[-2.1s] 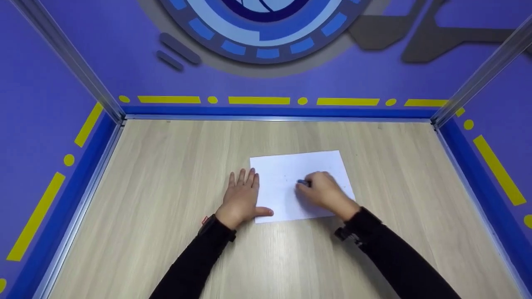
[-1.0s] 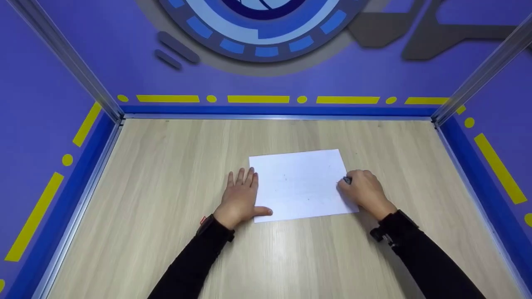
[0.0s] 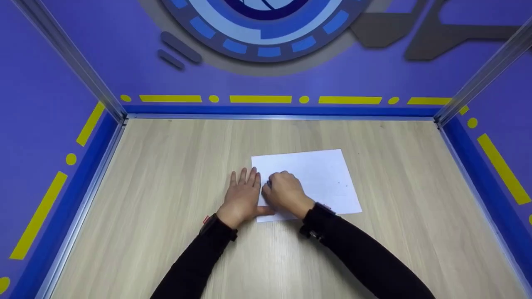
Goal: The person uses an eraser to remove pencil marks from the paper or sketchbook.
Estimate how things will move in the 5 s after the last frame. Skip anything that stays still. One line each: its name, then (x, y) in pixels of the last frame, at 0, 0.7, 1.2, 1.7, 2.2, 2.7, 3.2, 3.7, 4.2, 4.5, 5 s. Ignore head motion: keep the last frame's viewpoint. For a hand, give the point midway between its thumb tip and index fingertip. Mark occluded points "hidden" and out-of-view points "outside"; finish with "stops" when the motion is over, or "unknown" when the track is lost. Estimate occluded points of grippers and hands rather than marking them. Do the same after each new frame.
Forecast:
small blue eraser: (269, 184) (346, 181) (329, 183) (307, 181) (346, 180) (302, 194) (306, 194) (353, 190) (307, 192) (284, 201) (333, 194)
right hand: (274, 191) (347, 188) (331, 188) (312, 190) (348, 188) (306, 201) (309, 202) (357, 198) (310, 199) (288, 209) (335, 203)

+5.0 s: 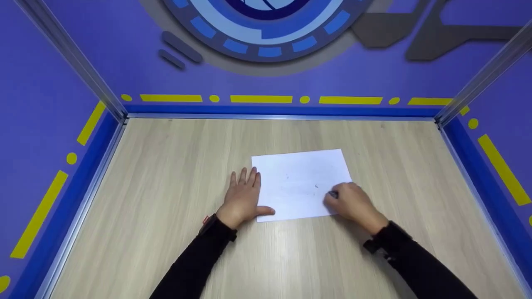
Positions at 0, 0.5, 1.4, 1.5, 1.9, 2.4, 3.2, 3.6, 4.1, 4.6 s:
small blue eraser: (333, 194) (348, 193) (300, 198) (310, 197) (350, 194) (327, 195) (283, 202) (318, 198) (350, 197) (289, 198)
right hand: (335, 203) (348, 201) (304, 208) (314, 207) (350, 204) (329, 203) (288, 212) (319, 207) (350, 206) (294, 207)

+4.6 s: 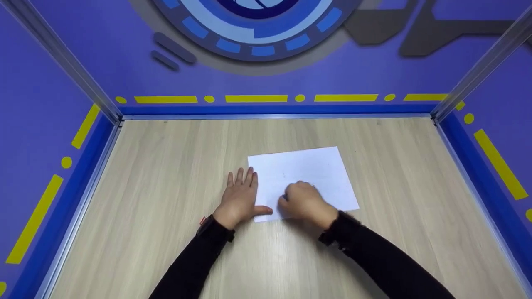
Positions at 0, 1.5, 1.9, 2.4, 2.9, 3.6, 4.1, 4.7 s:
small blue eraser: (286, 197) (303, 192) (274, 194) (344, 184) (348, 184) (263, 189) (318, 183) (330, 185)
right hand: (290, 206) (306, 201) (279, 205) (343, 196) (347, 195) (267, 199) (319, 194) (330, 194)

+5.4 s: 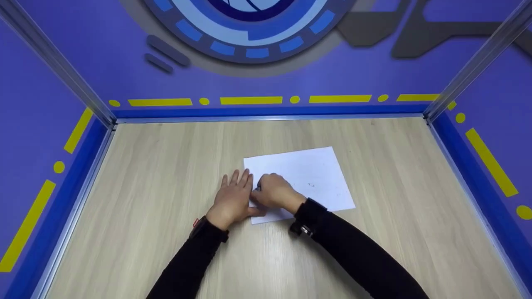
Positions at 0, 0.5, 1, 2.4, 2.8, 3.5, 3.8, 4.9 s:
small blue eraser: (258, 189) (266, 188) (294, 181) (273, 184) (329, 175) (308, 178) (267, 182) (337, 172)
right hand: (262, 199) (270, 199) (297, 193) (277, 194) (327, 183) (310, 187) (270, 191) (338, 182)

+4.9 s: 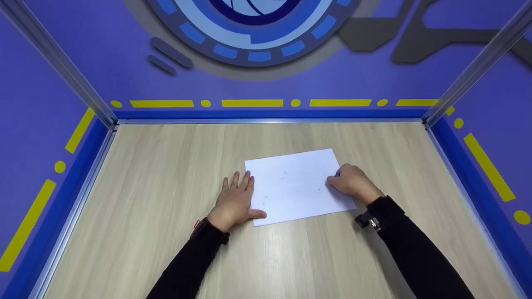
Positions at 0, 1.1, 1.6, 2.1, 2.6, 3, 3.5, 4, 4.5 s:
small blue eraser: (337, 175) (283, 175) (337, 170) (325, 178) (264, 193) (318, 183) (339, 181) (294, 168) (270, 167)
right hand: (338, 185) (286, 186) (338, 181) (324, 189) (269, 203) (317, 194) (339, 191) (296, 177) (273, 177)

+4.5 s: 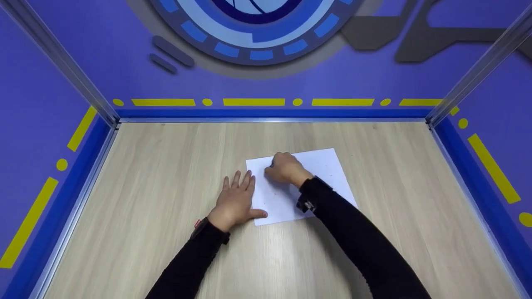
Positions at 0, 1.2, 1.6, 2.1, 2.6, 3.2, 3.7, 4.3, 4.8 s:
small blue eraser: (272, 166) (277, 184) (265, 185) (318, 174) (328, 174) (263, 178) (323, 172) (327, 176) (270, 203)
right hand: (274, 176) (281, 194) (270, 197) (318, 185) (327, 183) (266, 187) (322, 181) (324, 184) (275, 213)

